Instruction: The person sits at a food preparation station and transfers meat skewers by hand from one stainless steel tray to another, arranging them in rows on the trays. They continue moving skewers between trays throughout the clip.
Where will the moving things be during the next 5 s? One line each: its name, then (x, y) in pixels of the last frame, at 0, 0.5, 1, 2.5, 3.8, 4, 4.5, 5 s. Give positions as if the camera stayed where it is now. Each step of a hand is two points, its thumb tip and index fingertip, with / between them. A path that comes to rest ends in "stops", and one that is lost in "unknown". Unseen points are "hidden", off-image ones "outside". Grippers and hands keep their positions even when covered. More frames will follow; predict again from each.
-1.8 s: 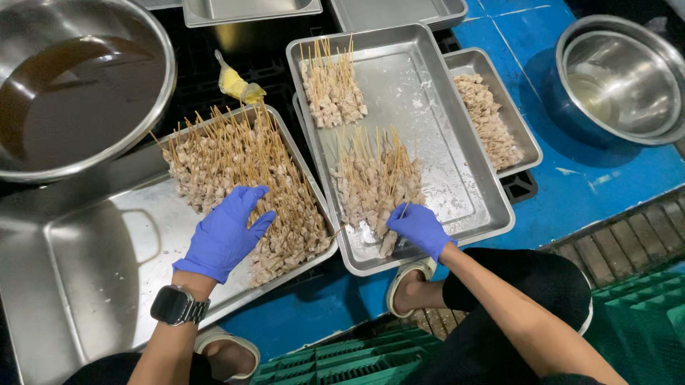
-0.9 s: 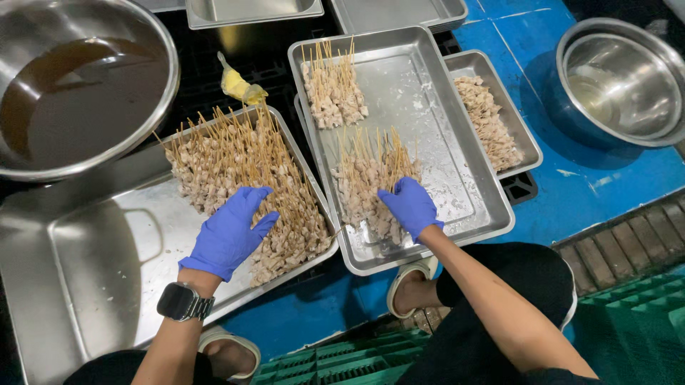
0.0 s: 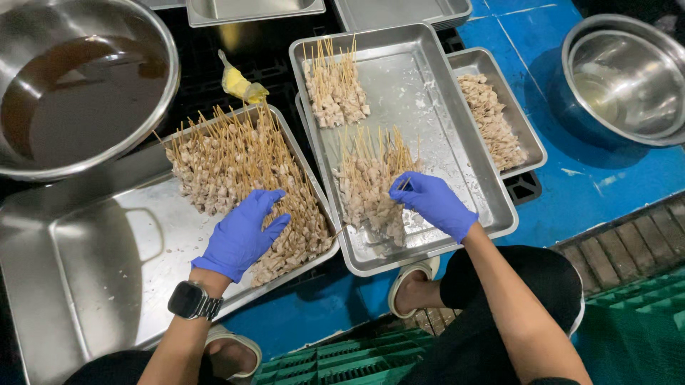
meat skewer: (397, 219) (398, 221) (407, 222) (396, 217) (393, 209) (404, 206) (414, 202) (411, 207)
left hand: (287, 220)/(280, 194) (286, 220)/(279, 195) (285, 219)/(278, 195) (283, 218)/(276, 194) (295, 218)/(290, 194) (341, 206)/(334, 189) (372, 182)/(356, 183) (384, 198)/(372, 197)
right hand: (394, 194)/(394, 195) (392, 196)/(386, 189) (403, 187)/(403, 185) (393, 191)/(395, 191) (389, 186)/(393, 189) (404, 179)/(409, 180) (423, 172)/(430, 169) (410, 189)/(415, 186)

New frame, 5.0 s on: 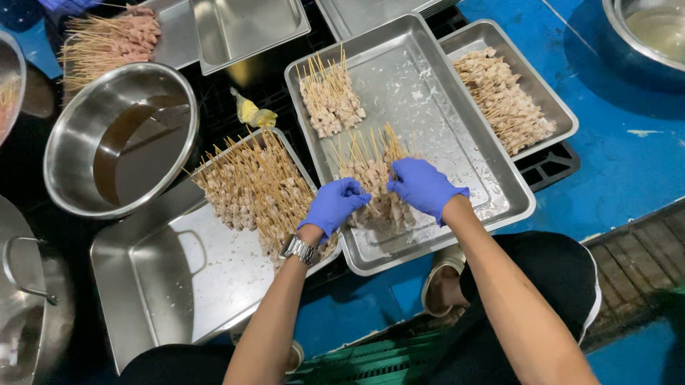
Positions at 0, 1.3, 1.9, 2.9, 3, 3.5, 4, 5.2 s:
meat skewer: (394, 203) (381, 204) (365, 207) (361, 205) (359, 202) hidden hidden hidden
left hand: (368, 198)/(359, 198) (377, 209)/(374, 196) (361, 206)/(358, 200) (352, 202)/(352, 193) (351, 200)/(350, 190) (351, 204)/(350, 195) (358, 211)/(354, 201) (366, 209)/(364, 202)
right hand: (389, 186)/(396, 182) (383, 208)/(384, 195) (362, 209)/(367, 198) (375, 200)/(366, 191) (371, 202)/(366, 189) (357, 210)/(357, 198) (364, 210)/(364, 203) (366, 205)/(350, 194)

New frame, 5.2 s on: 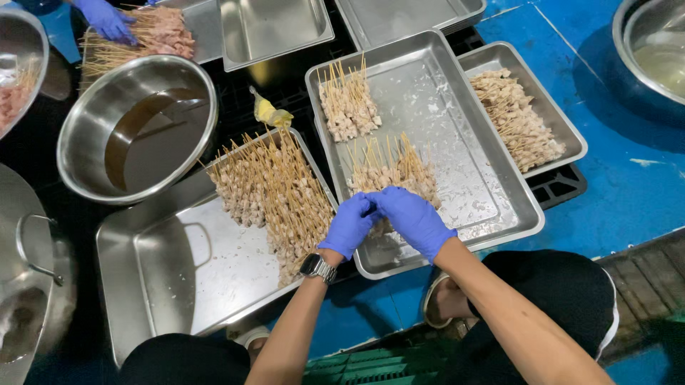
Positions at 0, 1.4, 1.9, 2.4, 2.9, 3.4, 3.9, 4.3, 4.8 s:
left hand: (382, 213)/(380, 206) (235, 198)/(229, 192) (247, 243)/(228, 232) (232, 223)/(221, 218) (248, 238)/(231, 229) (235, 229)/(225, 217) (245, 231)/(233, 226) (244, 228)/(233, 225) (231, 223)/(223, 219)
right hand: (384, 208)/(369, 197) (314, 209)/(310, 187) (312, 215)/(309, 193) (313, 221)/(309, 199) (313, 221)/(310, 199) (310, 226)/(308, 203) (315, 230)/(311, 206) stops

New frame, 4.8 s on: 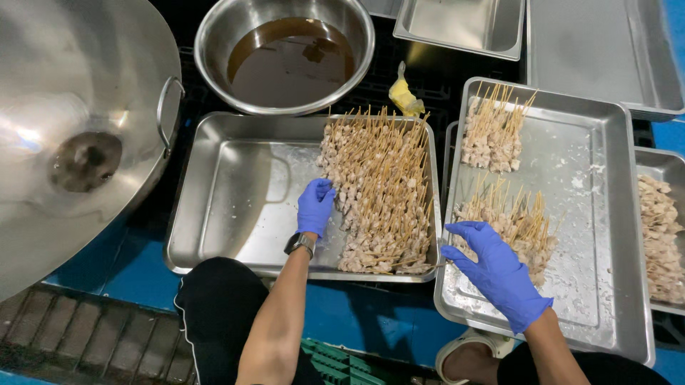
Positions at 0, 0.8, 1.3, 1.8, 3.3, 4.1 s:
bunch of meat skewers: (534, 235) (534, 235) (532, 248) (526, 251) (549, 264) (539, 261)
left hand: (336, 186)/(330, 177) (334, 179)/(325, 165) (334, 148)/(318, 133) (417, 209)/(422, 179) (421, 209)/(428, 182) (425, 211)/(432, 184)
right hand: (446, 254)/(449, 228) (453, 248)/(457, 223) (551, 224)/(564, 221) (547, 230)/(553, 218) (576, 292)/(567, 286) (528, 282)/(552, 281)

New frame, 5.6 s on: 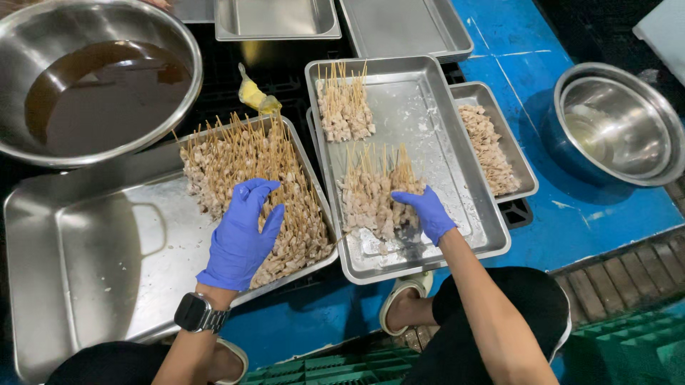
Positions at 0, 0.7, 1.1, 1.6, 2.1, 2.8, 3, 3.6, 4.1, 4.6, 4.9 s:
bunch of meat skewers: (404, 192) (424, 185) (441, 184) (452, 194) (463, 194) stops
bunch of meat skewers: (366, 197) (384, 193) (393, 190) (397, 191) (395, 191) (391, 205) (388, 206) (386, 206) (387, 207) (386, 212) (383, 213)
left hand: (281, 211)/(275, 184) (282, 211)/(276, 185) (381, 196)/(372, 182) (395, 180)/(370, 168) (390, 186)/(373, 172) (377, 200)/(360, 190) (377, 202)/(359, 191) (377, 201)/(361, 192) (378, 200)/(362, 191) (390, 185)/(368, 180) (397, 179)/(375, 170)
right hand: (393, 196)/(395, 184) (415, 191)/(419, 176) (434, 193)/(444, 173) (442, 187)/(472, 166) (410, 183)/(424, 155) (409, 192)/(410, 196) (408, 198)/(410, 200) (396, 220)/(401, 208) (410, 232)/(409, 231) (396, 205)/(398, 193) (395, 204)/(392, 195)

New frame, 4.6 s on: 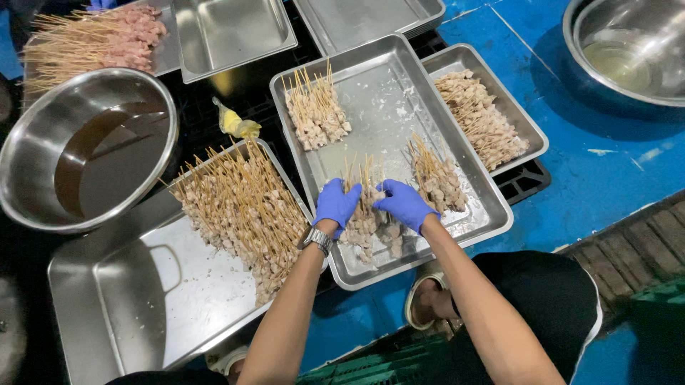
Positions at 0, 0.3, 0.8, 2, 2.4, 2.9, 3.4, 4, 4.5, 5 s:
bunch of meat skewers: (363, 212) (356, 215) (355, 217) (354, 220) (352, 218) (354, 221) (354, 221) (349, 218) (355, 224) (355, 221)
left hand: (362, 183)/(343, 182) (363, 177)/(346, 171) (346, 181)/(342, 184) (350, 183)/(352, 185) (346, 180)/(348, 184) (355, 191)/(352, 184) (351, 186)/(351, 182) (347, 182)/(350, 177) (353, 186)/(358, 178) (347, 181)/(351, 181)
right hand: (372, 202)/(375, 189) (367, 203)/(365, 194) (365, 196)/(364, 189) (368, 226)/(363, 206) (372, 212)/(369, 205) (360, 213)/(364, 203) (365, 223)/(359, 203) (372, 201)/(385, 174) (357, 213)/(364, 195) (362, 212)/(363, 204)

